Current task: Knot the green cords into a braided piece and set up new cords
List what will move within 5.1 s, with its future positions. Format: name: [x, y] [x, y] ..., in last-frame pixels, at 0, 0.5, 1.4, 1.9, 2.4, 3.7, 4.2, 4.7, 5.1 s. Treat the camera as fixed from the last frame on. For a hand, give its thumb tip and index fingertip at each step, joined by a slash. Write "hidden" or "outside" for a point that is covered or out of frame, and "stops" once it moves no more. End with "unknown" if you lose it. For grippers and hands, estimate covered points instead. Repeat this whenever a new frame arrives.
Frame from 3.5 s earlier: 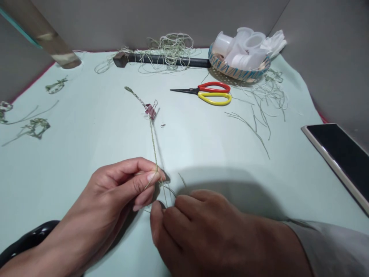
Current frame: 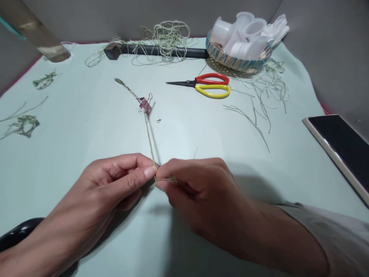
left hand: [164, 169]/[154, 190] [161, 167]/[153, 183] [162, 169]/[158, 182] [161, 170]/[150, 187] [159, 166]/[148, 186] unknown
right hand: [167, 183]/[170, 201] [170, 179]/[156, 176] [155, 200]/[166, 220] [161, 215]/[153, 221] [178, 171]/[177, 186] [161, 193]/[152, 198] [160, 183]/[165, 197] [164, 183]/[168, 196] [170, 189]/[177, 202]

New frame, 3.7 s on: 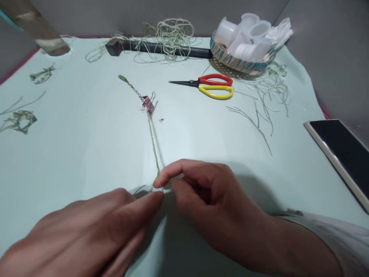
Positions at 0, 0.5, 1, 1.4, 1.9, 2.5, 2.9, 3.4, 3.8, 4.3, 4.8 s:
right hand: [164, 195]/[155, 199] [163, 184]/[168, 199] [167, 184]/[172, 198] [173, 190]/[180, 204] [169, 183]/[198, 210] [177, 182]/[163, 178] [166, 187]/[169, 202] [169, 226]/[156, 218] [163, 206]/[156, 188] [165, 182]/[182, 209] [164, 176]/[177, 194]

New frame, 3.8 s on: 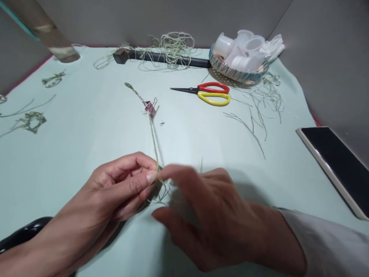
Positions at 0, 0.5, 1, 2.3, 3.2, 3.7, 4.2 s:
left hand: [168, 168]/[157, 184] [168, 168]/[159, 182] [166, 168]/[158, 183] [160, 170]/[153, 174] [163, 173]/[153, 177] [158, 174]/[149, 183] [162, 170]/[150, 184]
right hand: [161, 202]/[156, 185] [164, 180]/[179, 205] [164, 174]/[175, 191] [160, 183]/[173, 189] [156, 183]/[168, 193] [157, 177]/[166, 188] [162, 173]/[167, 186]

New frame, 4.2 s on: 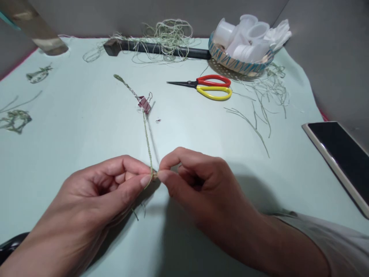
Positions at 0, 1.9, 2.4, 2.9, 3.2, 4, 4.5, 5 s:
green braided cord: [149, 148] [151, 162] [152, 156] [152, 152] stops
right hand: [157, 176]/[163, 190] [142, 204]/[166, 200] [157, 191]/[166, 200] [167, 191]/[169, 206] [169, 201]/[185, 212] [177, 196]/[166, 201] [158, 189]/[165, 202] [169, 222]/[166, 241]

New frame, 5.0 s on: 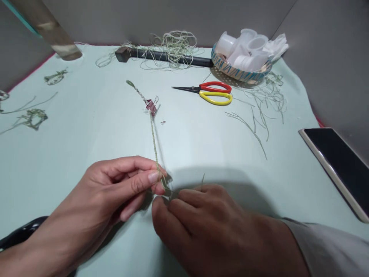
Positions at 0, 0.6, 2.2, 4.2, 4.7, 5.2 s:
left hand: [168, 172]/[165, 185] [169, 168]/[158, 184] [156, 175]/[149, 181] unknown
right hand: [172, 214]/[169, 232] [161, 181]/[161, 174] [191, 158]/[172, 155] [161, 187]/[167, 196] [164, 186]/[165, 196] [175, 196]/[186, 215]

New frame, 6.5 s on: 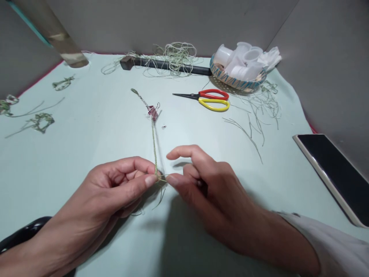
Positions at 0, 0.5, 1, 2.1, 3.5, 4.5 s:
green braided cord: [155, 152] [156, 154] [157, 154] [154, 153] [146, 143] [148, 142]
left hand: [163, 172]/[154, 185] [164, 176]/[156, 186] [163, 176]/[160, 184] [157, 175]/[159, 192] [134, 183]/[156, 175] [140, 190]/[164, 188]
right hand: [168, 179]/[165, 174] [160, 205]/[165, 224] [169, 218]/[166, 230] [164, 181]/[197, 203] [145, 175]/[143, 175] [154, 172]/[150, 177]

